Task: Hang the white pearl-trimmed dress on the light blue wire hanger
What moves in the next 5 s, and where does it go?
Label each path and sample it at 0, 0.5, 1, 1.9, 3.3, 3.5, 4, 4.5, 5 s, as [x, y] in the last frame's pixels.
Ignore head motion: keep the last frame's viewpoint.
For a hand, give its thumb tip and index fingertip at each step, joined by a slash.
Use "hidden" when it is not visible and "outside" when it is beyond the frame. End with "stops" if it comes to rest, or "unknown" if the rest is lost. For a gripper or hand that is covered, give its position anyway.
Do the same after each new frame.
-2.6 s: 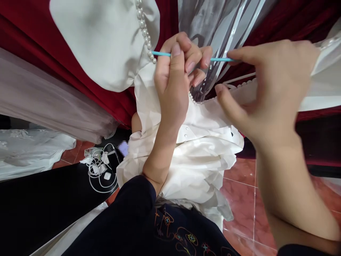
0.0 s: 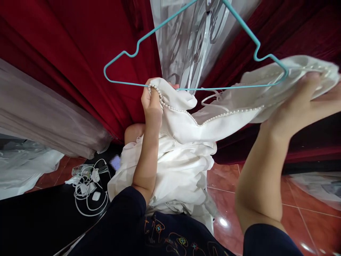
white pearl-trimmed dress: [176, 151] [176, 157] [177, 155] [168, 151] [174, 146] [174, 148] [171, 148] [172, 146] [169, 148]
light blue wire hanger: [194, 89] [199, 90] [202, 89] [201, 86] [186, 88] [188, 89] [188, 88] [194, 87] [187, 89]
left hand: [155, 77]/[160, 82] [156, 78]/[164, 84] [165, 83]/[169, 87] [146, 33]/[142, 43] [161, 79]/[160, 88] [166, 82]/[163, 87] [156, 90]/[159, 94] [134, 68]/[139, 52] [136, 92]/[138, 88]

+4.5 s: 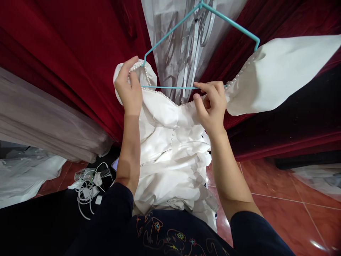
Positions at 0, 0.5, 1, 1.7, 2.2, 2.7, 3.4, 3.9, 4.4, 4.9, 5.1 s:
light blue wire hanger: [189, 88] [182, 90] [187, 89] [188, 88] [201, 87] [196, 88] [200, 86] [197, 87] [190, 89] [183, 89] [183, 88]
left hand: [132, 73]/[135, 58] [134, 96]/[136, 92] [147, 88]/[151, 92] [146, 87]/[150, 91] [137, 97]/[139, 96] [123, 57]/[124, 52] [178, 93]/[192, 90] [174, 92]/[186, 92] [172, 92]/[182, 92] [153, 79]/[156, 65] [137, 70]/[135, 57]
right hand: [196, 95]/[193, 86] [195, 91]/[191, 89] [231, 77]/[267, 46] [250, 99]/[249, 88] [219, 93]/[213, 86] [211, 95]/[206, 87] [227, 95]/[224, 80] [300, 45]/[306, 21] [246, 52]/[252, 28] [193, 98]/[187, 90] [191, 99]/[186, 90]

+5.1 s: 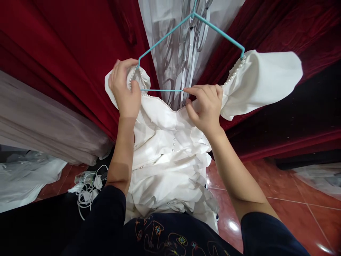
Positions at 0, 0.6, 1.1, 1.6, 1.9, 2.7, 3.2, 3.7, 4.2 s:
white pearl-trimmed dress: [170, 146] [172, 145] [173, 150] [176, 148] [177, 148] [175, 146] [177, 149] [175, 151] [171, 153]
light blue wire hanger: [181, 90] [182, 91] [182, 90] [188, 88] [188, 87] [184, 90] [193, 86] [195, 89] [198, 87]
left hand: [136, 74]/[135, 62] [106, 72]/[117, 78] [154, 98]/[164, 94] [158, 97]/[167, 93] [156, 94]/[164, 94] [149, 96]/[158, 95] [155, 97]/[165, 94] [158, 99]/[169, 94] [115, 94]/[115, 101]
right hand: [189, 101]/[184, 93] [195, 100]/[185, 93] [193, 100]/[184, 93] [245, 69]/[253, 50] [281, 53]/[278, 52] [266, 54]/[261, 66] [263, 92]/[274, 88] [220, 96]/[215, 87] [219, 91]/[211, 88]

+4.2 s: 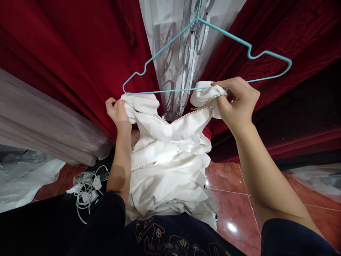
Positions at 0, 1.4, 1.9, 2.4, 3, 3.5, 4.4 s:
white pearl-trimmed dress: [170, 153] [174, 147] [173, 146] [175, 146] [172, 145] [171, 145] [173, 151]
light blue wire hanger: [197, 89] [194, 90] [191, 92] [189, 92] [184, 90] [184, 89] [178, 91]
left hand: [116, 95]/[116, 101] [171, 95]/[184, 96] [168, 95]/[180, 96] [170, 96]/[181, 97] [146, 79]/[132, 57] [132, 62]/[136, 51] [164, 91]/[163, 92]

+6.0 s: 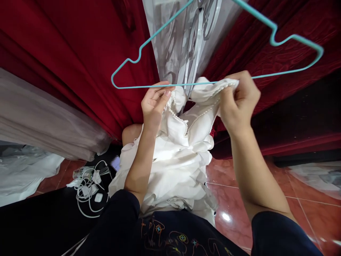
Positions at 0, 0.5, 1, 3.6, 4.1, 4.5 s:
white pearl-trimmed dress: [176, 155] [166, 151] [171, 150] [172, 148] [171, 148] [170, 144]
light blue wire hanger: [205, 83] [191, 82] hidden [188, 87] stops
left hand: [167, 91]/[164, 88] [106, 70]/[99, 63] [128, 60]/[122, 55] [162, 78]/[166, 90] [145, 70]/[135, 68] [102, 45]/[110, 52]
right hand: [225, 84]/[219, 89] [227, 76]/[223, 90] unknown

